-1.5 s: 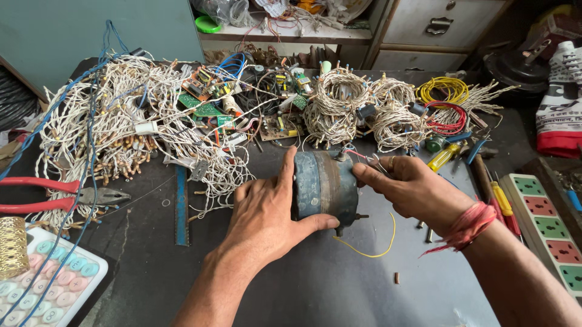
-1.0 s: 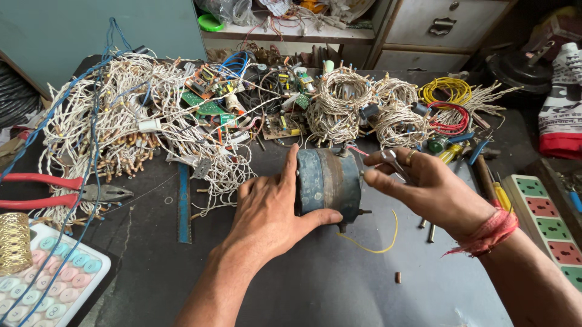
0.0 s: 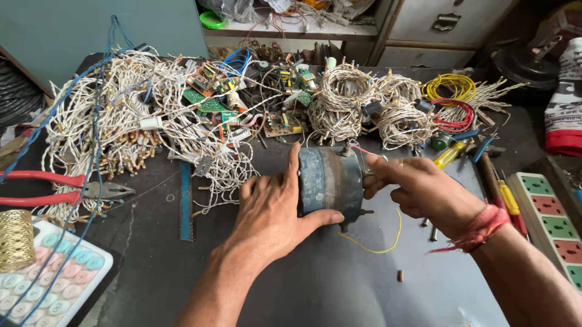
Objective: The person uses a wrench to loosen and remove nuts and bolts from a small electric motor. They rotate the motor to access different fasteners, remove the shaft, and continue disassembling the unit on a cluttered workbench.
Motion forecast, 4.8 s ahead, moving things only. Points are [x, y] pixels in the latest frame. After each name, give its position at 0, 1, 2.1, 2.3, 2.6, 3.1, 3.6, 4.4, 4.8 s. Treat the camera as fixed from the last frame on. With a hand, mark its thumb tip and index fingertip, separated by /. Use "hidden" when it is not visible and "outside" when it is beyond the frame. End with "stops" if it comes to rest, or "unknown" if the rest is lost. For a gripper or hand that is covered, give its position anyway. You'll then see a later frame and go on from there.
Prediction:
small steel wrench: [387, 162] [398, 167] stops

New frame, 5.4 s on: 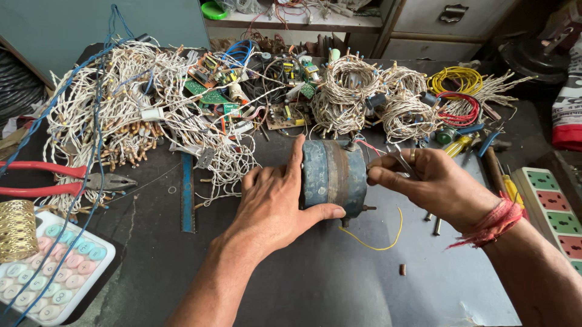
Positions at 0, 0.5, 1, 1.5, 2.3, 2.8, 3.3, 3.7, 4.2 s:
right hand: [375, 178]/[373, 177] [380, 180]/[375, 170] [379, 170]/[376, 177] [381, 175]/[375, 172] [375, 174]/[372, 174] [378, 177]/[381, 176] stops

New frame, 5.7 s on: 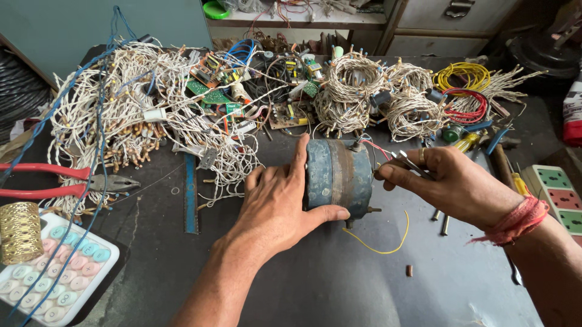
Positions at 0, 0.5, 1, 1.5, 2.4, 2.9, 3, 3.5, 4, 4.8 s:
small steel wrench: [415, 166] [416, 168] [414, 165] [405, 169] [407, 163] [406, 164] [403, 172] [402, 169] [399, 172] [435, 120]
right hand: [384, 173]/[388, 183] [383, 176]/[385, 178] [385, 176]/[384, 170] [381, 179]/[389, 170] [380, 179]/[394, 169] [381, 177]/[391, 163] [378, 175]/[386, 165] [377, 178]/[388, 167] [381, 178]/[388, 170] [418, 119]/[401, 136]

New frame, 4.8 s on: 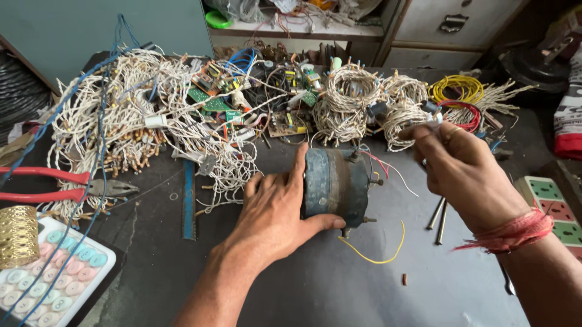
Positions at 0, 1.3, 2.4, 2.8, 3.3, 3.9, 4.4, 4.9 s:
small steel wrench: [431, 132] [397, 157] [386, 164] [383, 161] [395, 153] [408, 154] [394, 158] [392, 157]
left hand: [343, 226]/[295, 141] [353, 205]/[316, 147] [358, 220]/[314, 148] stops
right hand: [414, 131]/[398, 147] [385, 131]/[391, 169] [374, 135]/[385, 177] [370, 142]/[384, 179] [385, 130]/[382, 158] [411, 151]/[405, 162] [395, 145]/[395, 170] [393, 142]/[387, 171]

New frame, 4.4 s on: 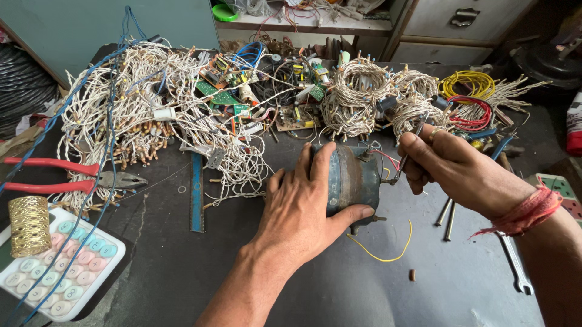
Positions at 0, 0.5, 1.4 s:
right hand: [408, 139]/[407, 165] [406, 136]/[399, 166] [396, 145]/[400, 167]

